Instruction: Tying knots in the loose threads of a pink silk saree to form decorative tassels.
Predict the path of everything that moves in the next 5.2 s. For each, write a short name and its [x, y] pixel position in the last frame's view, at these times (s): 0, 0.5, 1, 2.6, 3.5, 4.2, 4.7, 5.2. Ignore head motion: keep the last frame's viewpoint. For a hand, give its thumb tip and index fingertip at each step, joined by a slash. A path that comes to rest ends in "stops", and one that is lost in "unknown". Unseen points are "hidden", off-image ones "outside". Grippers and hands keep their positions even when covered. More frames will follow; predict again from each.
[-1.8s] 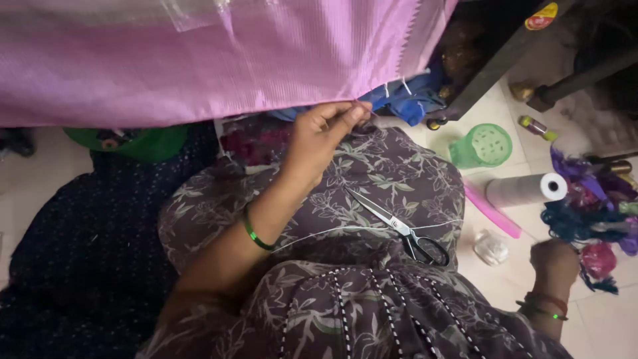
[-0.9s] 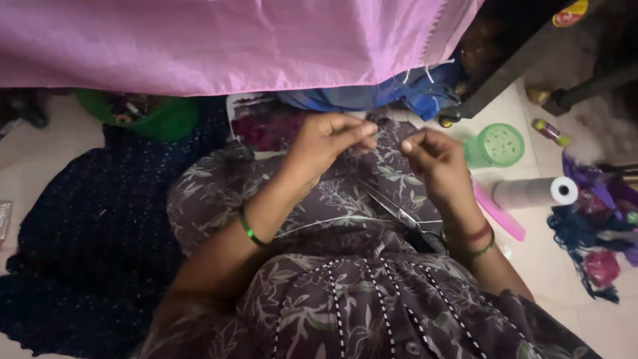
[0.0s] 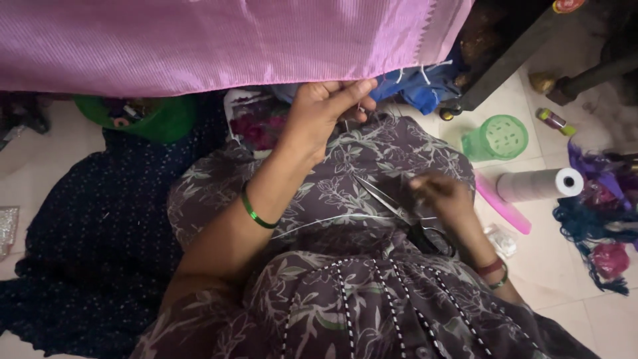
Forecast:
pink silk saree: [237, 44] [233, 46] [228, 41] [228, 42] [231, 35] [229, 37] [232, 32] [225, 32]
thin pink thread: [392, 125] [389, 98] hidden [356, 103] [464, 179] [383, 124] [436, 123] [431, 136]
left hand: [364, 85]/[371, 83] [362, 101]/[370, 100] [355, 112]/[352, 100] [341, 107]/[346, 94] [352, 102]/[356, 90] [353, 110]/[356, 102] [359, 112]/[364, 104] [345, 96]/[347, 95]
right hand: [417, 186]/[414, 184] [438, 113]/[434, 110] [371, 97]/[366, 93] [376, 119]/[391, 91] unknown

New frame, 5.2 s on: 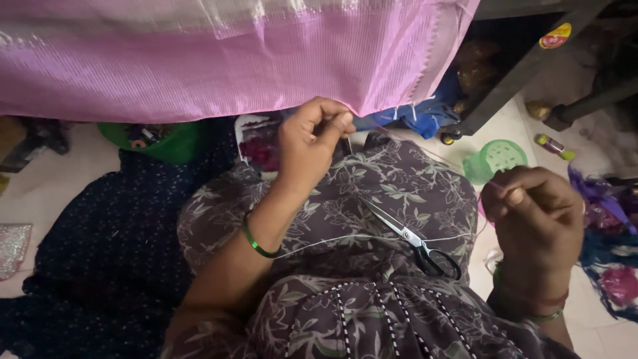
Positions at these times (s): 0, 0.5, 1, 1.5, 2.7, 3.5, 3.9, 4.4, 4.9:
pink silk saree: [234, 59] [233, 56] [231, 62] [235, 72] [236, 69] [242, 74] [239, 76] [241, 79] [239, 82]
thin pink thread: [429, 152] [361, 113] [362, 126] [379, 133] hidden [368, 127] [367, 128] [369, 127] [381, 135]
left hand: [346, 115]/[349, 113] [357, 122]/[363, 122] [357, 140]/[362, 140] [369, 145]/[375, 138] [350, 129]/[347, 127] [365, 139]/[361, 134] [352, 132]/[347, 134] [350, 135]/[347, 136] [371, 157]/[378, 144]
right hand: [517, 193]/[504, 196] [421, 206]/[418, 192] [371, 135]/[363, 126] [392, 135]/[388, 130] [370, 130]/[358, 119] [377, 138]/[379, 131] [392, 129]/[385, 131] [398, 131]/[390, 134] [387, 159]/[393, 153]

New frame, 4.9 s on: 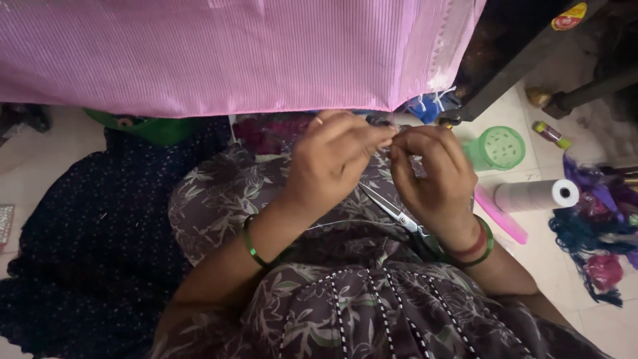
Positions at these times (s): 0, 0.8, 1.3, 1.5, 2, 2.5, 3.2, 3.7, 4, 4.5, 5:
pink silk saree: [241, 57] [234, 51] [244, 53] [241, 54] [243, 51] [238, 32] [232, 26] [221, 35] [229, 33] stops
black-handled scissors: [407, 222] [407, 222] [407, 222] [407, 222] [407, 222] [407, 222] [441, 253] [405, 168] [413, 203] [391, 224] [391, 224]
thin pink thread: [392, 120] [384, 116] [379, 114] [376, 113] [380, 111] [367, 80] [369, 81] [349, 89] [331, 111] [303, 146] [276, 179]
left hand: [380, 142]/[389, 129] [362, 122]/[359, 117] [372, 125]/[369, 120] [373, 126]/[369, 121] [352, 115]/[348, 114] [361, 80]/[358, 83] [367, 91]/[366, 93] [345, 105]/[341, 106] [333, 101]/[328, 104] [408, 167]/[411, 167] [65, 190]/[60, 191]
right hand: [396, 146]/[404, 139] [375, 115]/[375, 107] [391, 125]/[390, 114] [384, 126]/[386, 116] [409, 111]/[402, 110] [431, 215]/[431, 208] [449, 267]/[445, 245] [407, 213]/[424, 194] [426, 242]/[433, 220] [442, 201]/[430, 182] [421, 170]/[418, 169]

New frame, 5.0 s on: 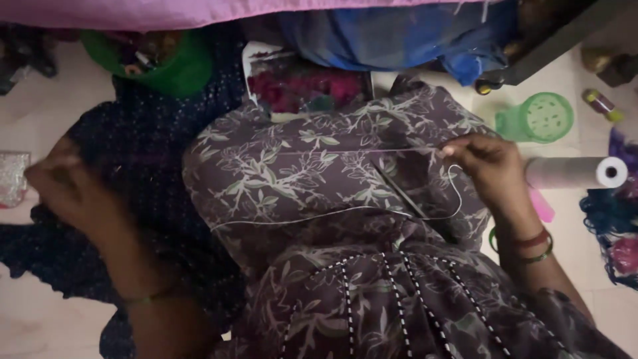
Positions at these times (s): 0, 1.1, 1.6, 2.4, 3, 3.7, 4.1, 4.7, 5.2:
pink silk saree: [189, 10] outside outside outside outside outside outside outside outside
thin pink thread: [289, 153] hidden hidden [429, 69] hidden hidden hidden [391, 61] [371, 56]
left hand: [70, 155]/[65, 156] [381, 53]/[390, 54] [383, 71]/[391, 68] [393, 76]/[392, 69] [382, 75]/[385, 79] [388, 72]/[391, 73] [389, 72]/[388, 61] [379, 81]/[384, 79] [380, 72]/[385, 73]
right hand: [448, 150]/[445, 148] [439, 107]/[442, 98] [401, 80]/[400, 71] [401, 86]/[409, 78] [399, 80]/[403, 72] [400, 75]/[415, 66] [402, 63]/[410, 48] [489, 162]/[490, 157] [552, 211]/[566, 203]

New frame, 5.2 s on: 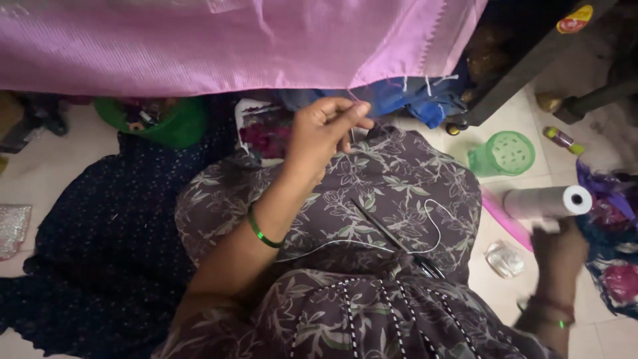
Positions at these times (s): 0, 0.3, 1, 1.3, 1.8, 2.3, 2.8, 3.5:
pink silk saree: [241, 46] [236, 39] [244, 50] [247, 59] [246, 60] [245, 62] [251, 58] [244, 51]
thin pink thread: [354, 96] [352, 98] [368, 114] [387, 145] [383, 153] [429, 144] [363, 108] hidden
left hand: [362, 109]/[366, 110] [353, 118]/[358, 117] [350, 123]/[357, 120] [359, 105]/[368, 104] [360, 104]/[368, 103] [353, 107]/[360, 108] [357, 120]/[363, 119] [356, 115]/[359, 107]
right hand: [535, 229]/[546, 221] [424, 130]/[417, 116] [390, 154]/[390, 155] [410, 194]/[405, 188] [400, 204]/[395, 200] [473, 138]/[484, 124] [374, 106]/[379, 101] [386, 105]/[383, 100]

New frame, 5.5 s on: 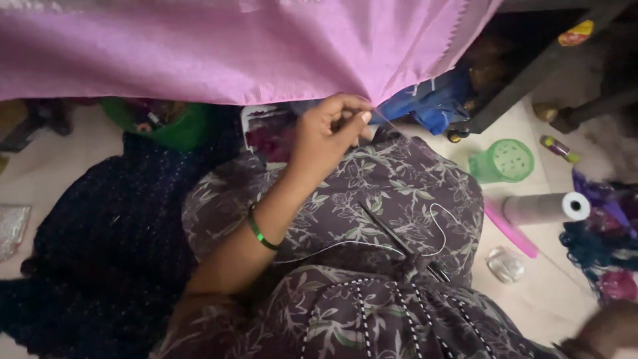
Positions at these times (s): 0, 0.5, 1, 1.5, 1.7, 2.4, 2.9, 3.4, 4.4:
pink silk saree: [249, 51] [247, 53] [247, 49] [252, 48] [250, 50] [251, 59] [258, 61] stops
thin pink thread: [469, 184] [371, 125] [414, 129] [398, 162] [370, 106] [371, 120] hidden hidden [376, 129]
left hand: [367, 115]/[372, 107] [363, 123]/[365, 113] [361, 123]/[364, 112] [361, 113]/[360, 110] [367, 120]/[375, 117] [353, 127]/[356, 131] [367, 137]/[374, 119] [366, 133]/[365, 126] [375, 144]/[369, 138]

